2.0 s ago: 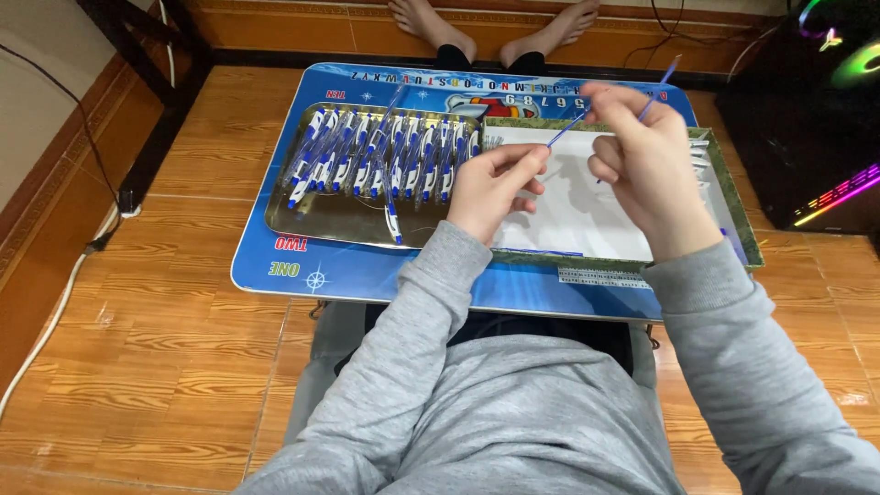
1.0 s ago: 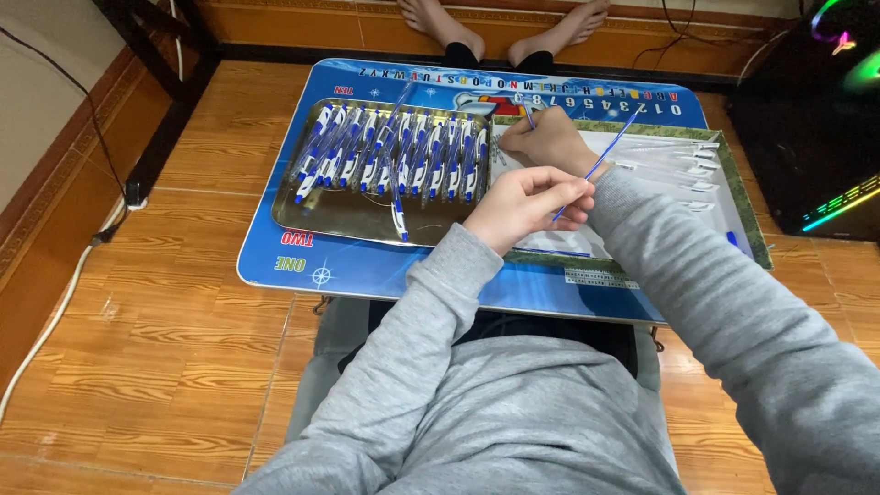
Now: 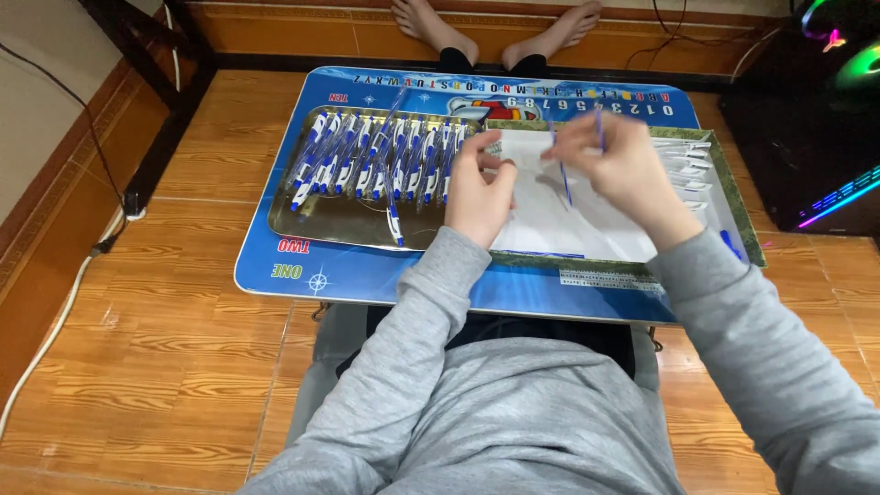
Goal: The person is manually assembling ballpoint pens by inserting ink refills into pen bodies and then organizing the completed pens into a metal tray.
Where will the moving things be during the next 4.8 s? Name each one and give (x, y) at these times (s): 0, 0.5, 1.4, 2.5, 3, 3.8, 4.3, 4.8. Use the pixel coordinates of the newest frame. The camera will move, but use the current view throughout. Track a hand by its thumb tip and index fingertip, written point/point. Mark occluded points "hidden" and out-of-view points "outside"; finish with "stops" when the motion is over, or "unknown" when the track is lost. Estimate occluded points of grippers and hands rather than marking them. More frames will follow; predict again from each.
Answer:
blue ink refill: (600, 131) (553, 214) (642, 132) hidden hidden (663, 110) (629, 149) (613, 147)
blue ink refill: (562, 165) (539, 243) hidden hidden hidden hidden hidden hidden
clear pen with white clip: (392, 209) (392, 209) hidden (454, 149) (462, 156) (548, 133) (555, 196) (526, 166)
left hand: (509, 164)/(500, 135) (515, 150)/(491, 128) (419, 179)/(404, 157) (429, 120)/(403, 80) (447, 121)/(434, 92) (493, 130)/(495, 121) (569, 184)/(567, 172) (535, 149)/(533, 135)
right hand: (559, 151)/(559, 137) (535, 246)/(531, 239) (612, 139)/(594, 146) unknown

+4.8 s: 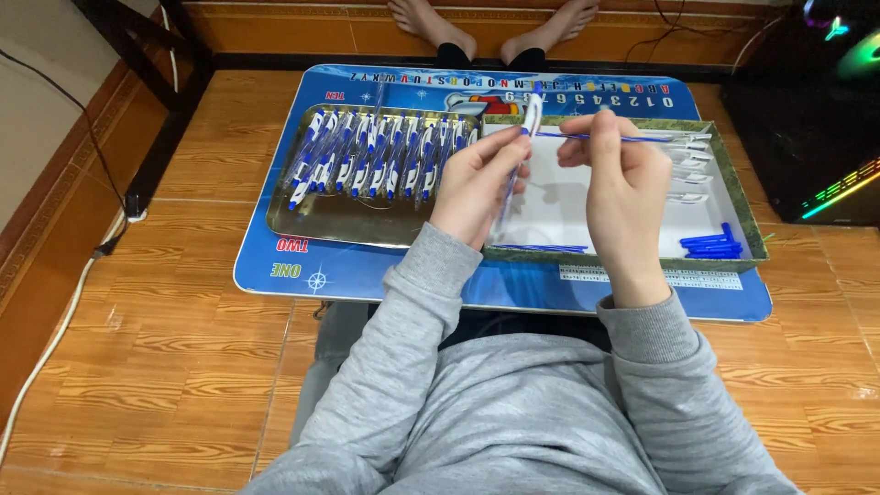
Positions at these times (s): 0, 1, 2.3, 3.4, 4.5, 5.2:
blue ink refill: (605, 138) (619, 119) (727, 198) (658, 111) (697, 138) (705, 110)
clear pen with white clip: (518, 158) (534, 153) (498, 168) (592, 122) (660, 147) (652, 146)
left hand: (528, 141)/(526, 128) (547, 147)/(537, 140) (480, 142)/(468, 106) (520, 156)/(522, 149) (515, 153)/(523, 155) (519, 157)/(524, 157)
right hand: (609, 114)/(560, 129) (611, 117)/(578, 116) (695, 220)/(689, 213) (608, 125)/(598, 102) (688, 147)/(691, 132) (661, 121)/(650, 117)

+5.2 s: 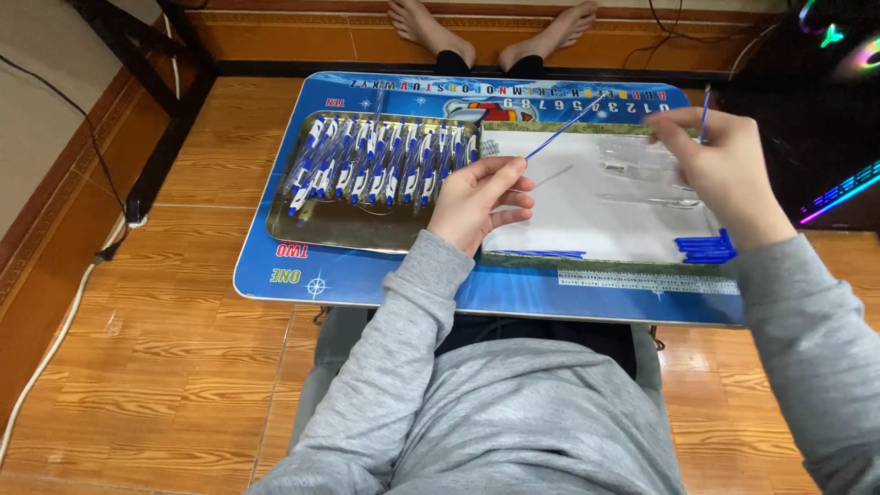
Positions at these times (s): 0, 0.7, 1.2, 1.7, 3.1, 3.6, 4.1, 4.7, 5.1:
blue ink refill: (704, 120) (582, 105) hidden hidden (557, 223) (619, 170) (623, 162) (620, 149) (610, 150)
blue ink refill: (554, 138) (540, 119) (544, 117) (543, 118) (527, 251) hidden hidden hidden hidden
clear pen with white clip: (393, 166) (393, 166) (393, 166) (393, 166) (393, 166) hidden hidden (407, 124) (477, 147)
left hand: (519, 166)/(524, 165) (515, 162)/(521, 161) (517, 161)/(521, 161) (516, 162)/(520, 163) (479, 146)/(475, 132) (417, 185)/(409, 177) (402, 185)/(397, 171) (401, 139)/(391, 113) (473, 135)/(462, 109)
right hand: (660, 131)/(649, 126) (548, 97)/(540, 100) (493, 133)/(509, 148) (496, 132)/(514, 147) (544, 256)/(542, 252) (585, 190)/(579, 181) (590, 174)/(582, 167) (602, 159)/(580, 178) (596, 135)/(559, 153)

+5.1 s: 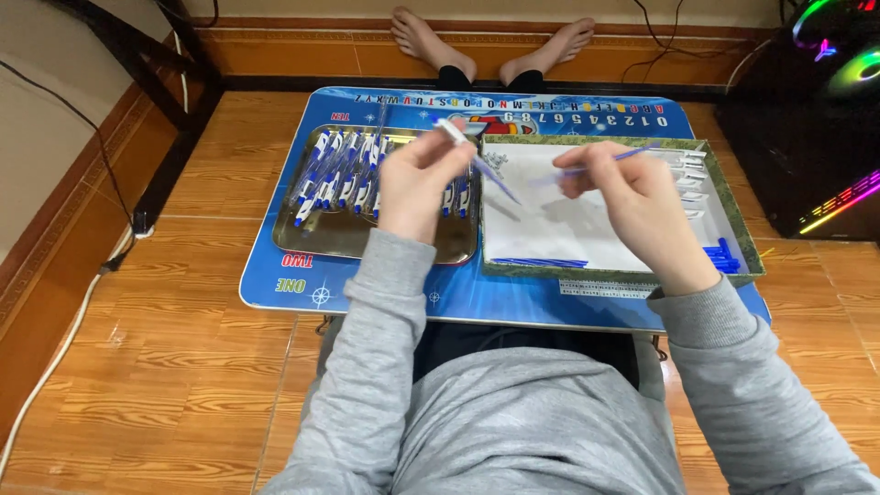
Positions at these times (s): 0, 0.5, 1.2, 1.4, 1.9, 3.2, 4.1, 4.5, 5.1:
blue ink refill: (605, 161) (564, 167) (613, 140) (589, 143) (612, 134) (724, 234) (680, 169) (658, 113) (718, 92)
clear pen with white clip: (476, 159) (508, 167) (522, 173) (524, 172) (529, 186) (478, 191) (574, 162) (583, 124) (648, 123)
left hand: (472, 147)/(462, 122) (508, 160)/(497, 139) (533, 168)/(521, 145) (541, 177)/(527, 153) (552, 191)/(540, 167) (475, 161)/(478, 126) (500, 163)/(503, 157) (513, 174)/(517, 171) (491, 166)/(498, 164)
right hand: (591, 147)/(555, 164) (551, 160)/(525, 159) (604, 129)/(569, 118) (562, 148)/(537, 140) (570, 135)/(548, 127) (701, 269)/(702, 269) (625, 193)/(614, 139) (608, 113)/(596, 99) (651, 113)/(656, 100)

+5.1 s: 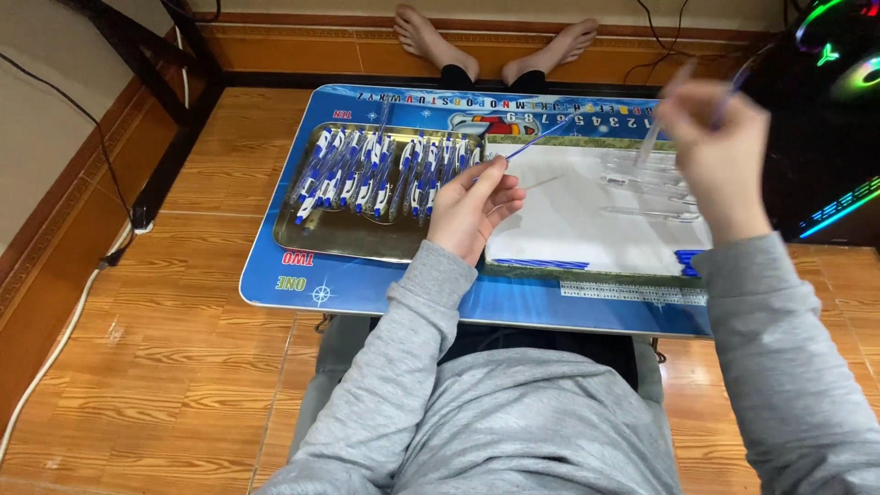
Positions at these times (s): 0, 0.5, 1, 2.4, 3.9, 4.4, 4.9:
blue ink refill: (729, 94) (667, 170) (698, 144) (547, 186) (573, 228) (600, 195) (600, 192)
clear pen with white clip: (657, 124) (651, 181) (648, 180) hidden hidden hidden hidden
blue ink refill: (525, 144) (527, 145) (535, 150) (534, 144) (541, 260) hidden hidden
left hand: (498, 165)/(505, 163) (496, 167)/(501, 163) (506, 172)/(511, 165) (510, 173)/(513, 172) (446, 183)/(430, 166) (419, 194)/(409, 190) (404, 191)/(394, 177)
right hand: (660, 114)/(666, 101) (655, 189)/(654, 178) (649, 158)/(632, 144) (513, 156)/(518, 164) (555, 257)/(549, 251) (574, 211)/(561, 216) (570, 203)/(562, 215)

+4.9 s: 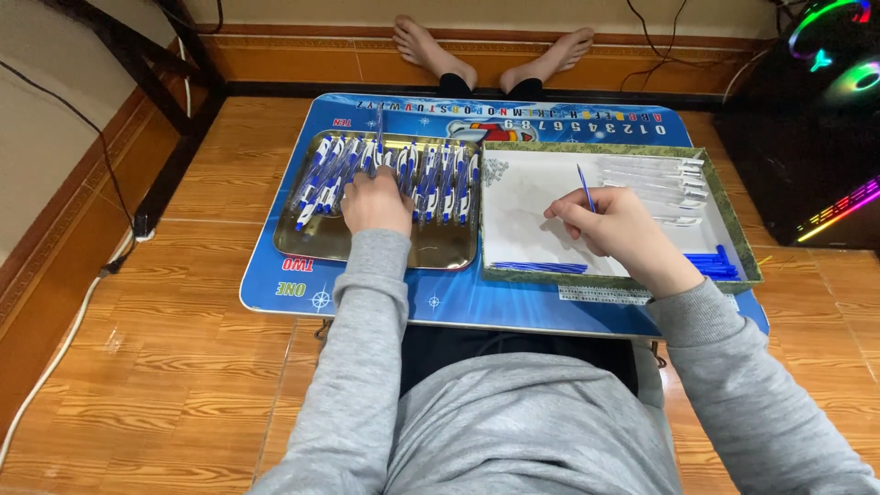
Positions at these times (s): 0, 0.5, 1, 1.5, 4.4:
blue ink refill: (588, 198) (586, 197) (596, 174) (590, 184) hidden
clear pen with white clip: hidden (378, 177) (518, 153) (521, 175) (490, 182)
left hand: (399, 198)/(388, 184) (391, 188)/(385, 174) (507, 188)/(505, 159) (507, 157)/(510, 160) (485, 138)/(490, 127)
right hand: (560, 209)/(552, 220) (562, 206)/(550, 218) (593, 160)/(559, 161) (574, 173)/(547, 167) outside/(606, 33)

